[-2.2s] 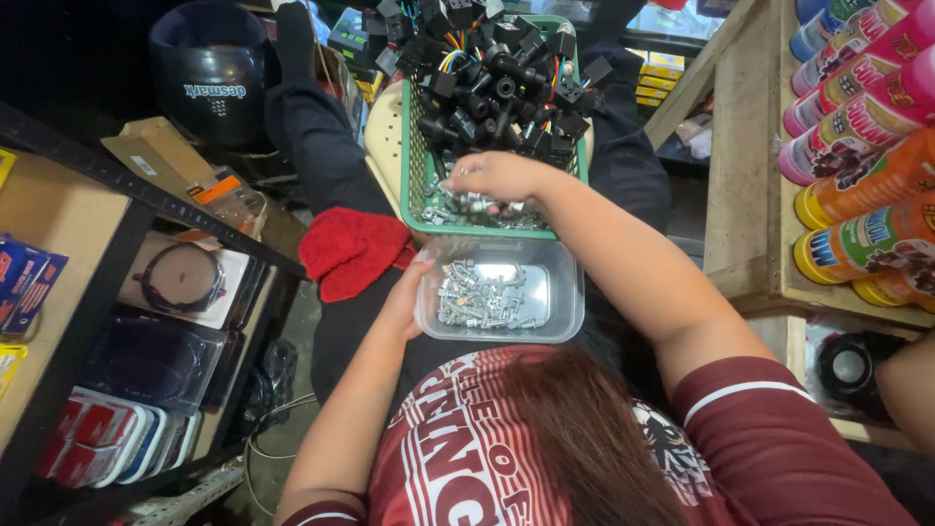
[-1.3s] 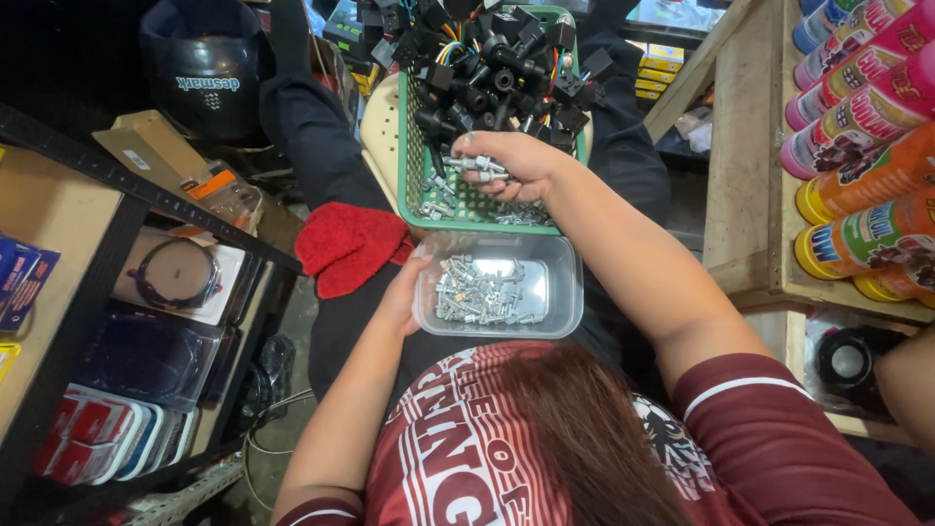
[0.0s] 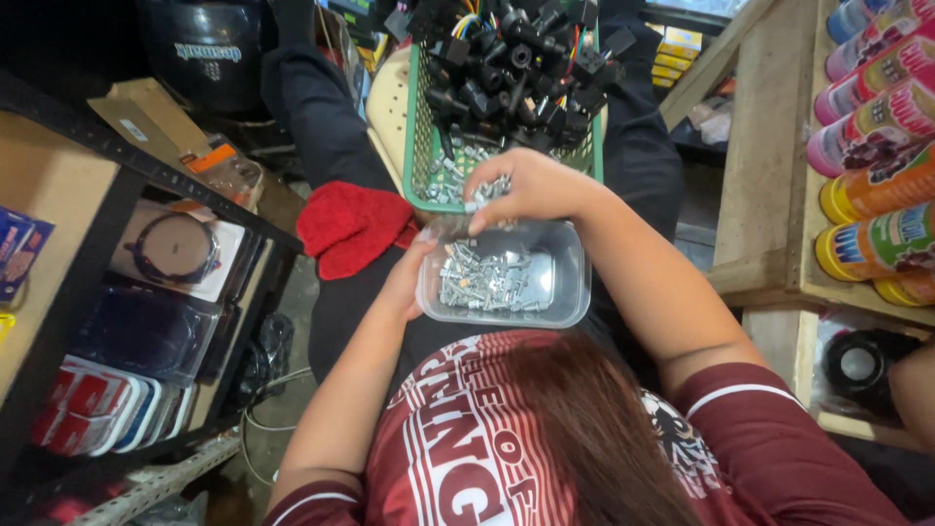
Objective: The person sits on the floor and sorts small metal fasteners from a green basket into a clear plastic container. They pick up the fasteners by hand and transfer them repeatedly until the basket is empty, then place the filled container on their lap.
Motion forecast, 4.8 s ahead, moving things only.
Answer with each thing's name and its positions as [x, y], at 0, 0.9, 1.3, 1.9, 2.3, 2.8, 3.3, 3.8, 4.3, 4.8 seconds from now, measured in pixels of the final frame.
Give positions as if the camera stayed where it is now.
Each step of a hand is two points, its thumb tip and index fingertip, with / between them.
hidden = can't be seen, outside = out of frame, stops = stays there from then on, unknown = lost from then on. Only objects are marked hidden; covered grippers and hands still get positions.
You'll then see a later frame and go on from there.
handful of silver bolts: [489, 191] [503, 187] [509, 189] [510, 187] [510, 191] [514, 190] [511, 189] [518, 190] stops
right hand: [480, 231]/[473, 205] [500, 222]/[486, 199] [505, 222]/[489, 206] [495, 211]/[480, 203] [498, 219]/[476, 204] [499, 219]/[479, 211] [489, 214]/[493, 194] [502, 224]/[475, 208] [503, 223]/[506, 214] [499, 218]/[509, 208]

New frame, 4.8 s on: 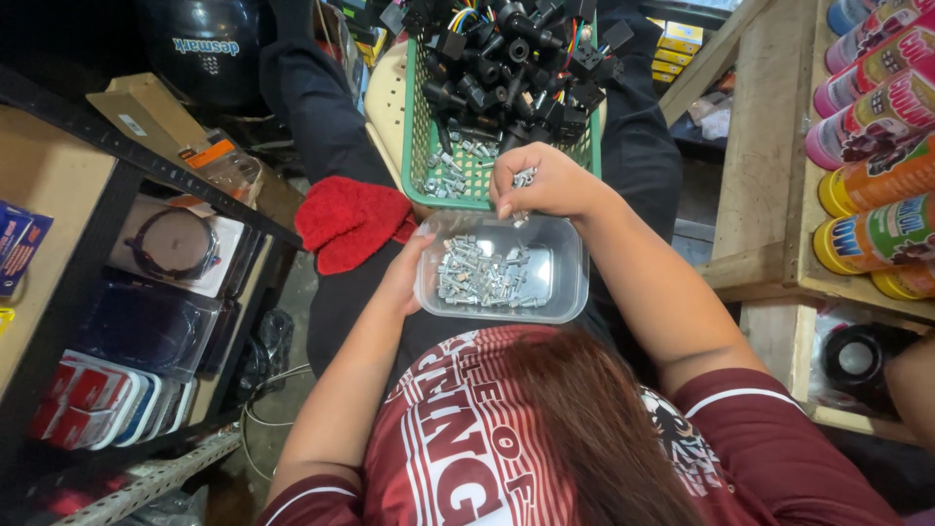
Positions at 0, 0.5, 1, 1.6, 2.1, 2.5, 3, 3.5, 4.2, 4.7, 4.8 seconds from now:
handful of silver bolts: [523, 181] [522, 182] [523, 180] [523, 180] [523, 179] [524, 176] [505, 222] [495, 249] [492, 257] stops
right hand: [500, 215]/[511, 205] [500, 214]/[511, 205] [506, 203]/[515, 203] [503, 204]/[515, 205] [504, 204]/[515, 205] [505, 202]/[514, 205] [482, 253]/[489, 242] [481, 276]/[488, 260] [489, 272]/[486, 256] [492, 250]/[480, 249] [491, 248]/[479, 247]

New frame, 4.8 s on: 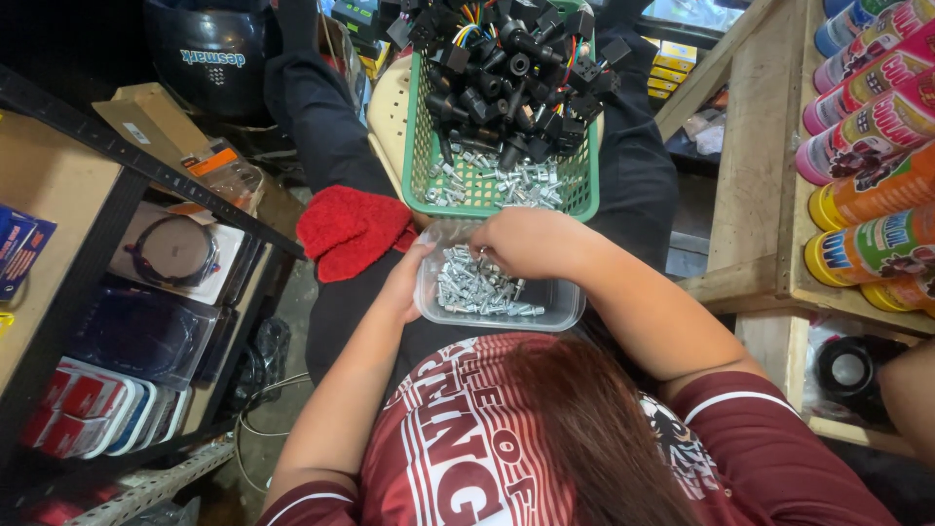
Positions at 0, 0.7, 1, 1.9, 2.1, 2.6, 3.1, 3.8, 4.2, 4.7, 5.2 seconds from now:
right hand: [491, 256]/[478, 255] [488, 263]/[451, 245] [494, 265]/[454, 250] [478, 272]/[456, 252] [484, 275]/[457, 255] [501, 274]/[455, 254] [477, 268]/[454, 238] [466, 170]/[468, 166] [493, 201]/[491, 184] [493, 214]/[499, 201] [496, 200]/[531, 184]

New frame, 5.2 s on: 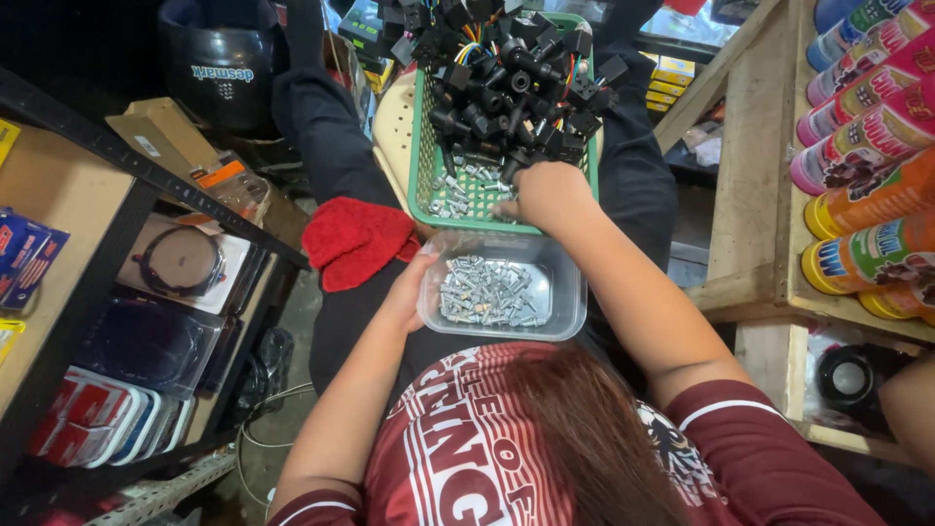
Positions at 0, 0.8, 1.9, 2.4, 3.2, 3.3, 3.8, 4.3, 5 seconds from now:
handful of silver bolts: hidden [510, 206] [508, 210] [512, 209] [503, 207] [505, 208] [512, 166] [530, 179] [525, 222]
right hand: [498, 209]/[532, 194] [512, 223]/[510, 199] [508, 225]/[511, 212] [511, 225]/[511, 212] [506, 224]/[501, 206] [501, 224]/[497, 211] [494, 176]/[499, 181] [519, 147]/[515, 175] [518, 231]/[513, 240]

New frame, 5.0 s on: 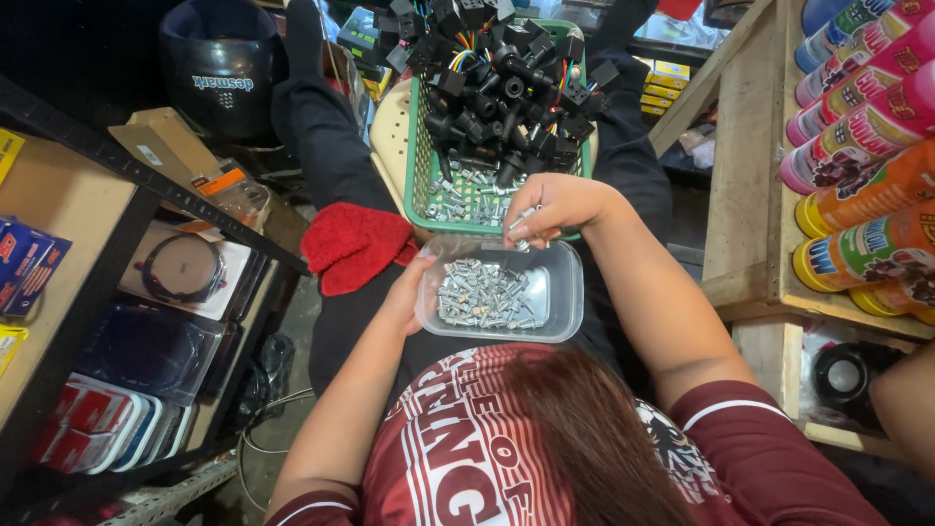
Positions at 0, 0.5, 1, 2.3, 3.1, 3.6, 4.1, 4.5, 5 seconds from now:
handful of silver bolts: [523, 225] [523, 222] [515, 234] [501, 247] [496, 262] [500, 264] [494, 267] [490, 269] hidden
right hand: [516, 234]/[511, 243] [526, 235]/[524, 246] [506, 270]/[496, 261] [489, 268]/[492, 258] [492, 275]/[497, 262] [506, 284]/[493, 260] [520, 281]/[502, 255] [503, 294]/[495, 261] [488, 281]/[495, 262]

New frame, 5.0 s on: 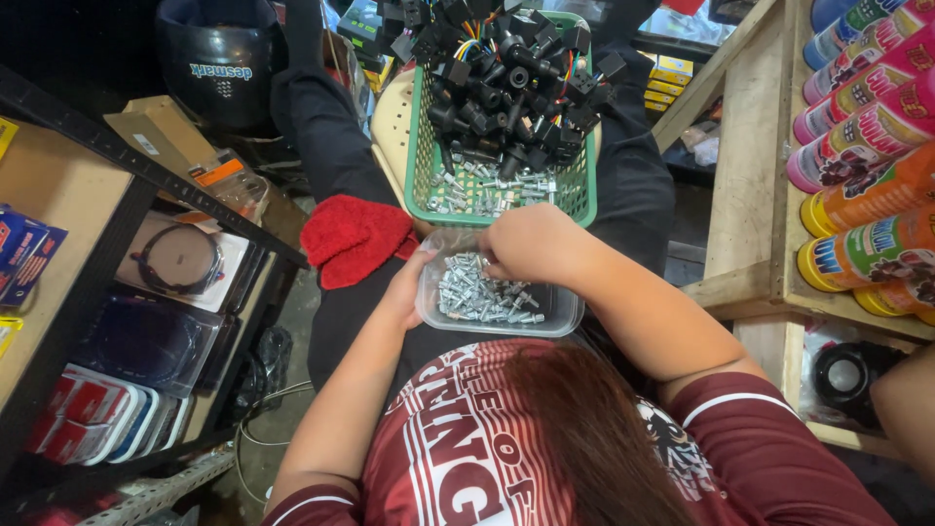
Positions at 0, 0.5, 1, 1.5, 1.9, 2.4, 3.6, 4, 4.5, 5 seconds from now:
handful of silver bolts: hidden hidden hidden hidden hidden hidden [490, 207] [491, 204] [522, 148] [517, 201]
right hand: [489, 277]/[496, 258] [488, 259]/[491, 254] [487, 260]/[483, 254] [483, 260]/[475, 250] [470, 274]/[463, 247] [466, 249]/[460, 239] [496, 227]/[475, 205] [492, 226]/[483, 206] [524, 132]/[514, 122] [501, 184]/[494, 200]

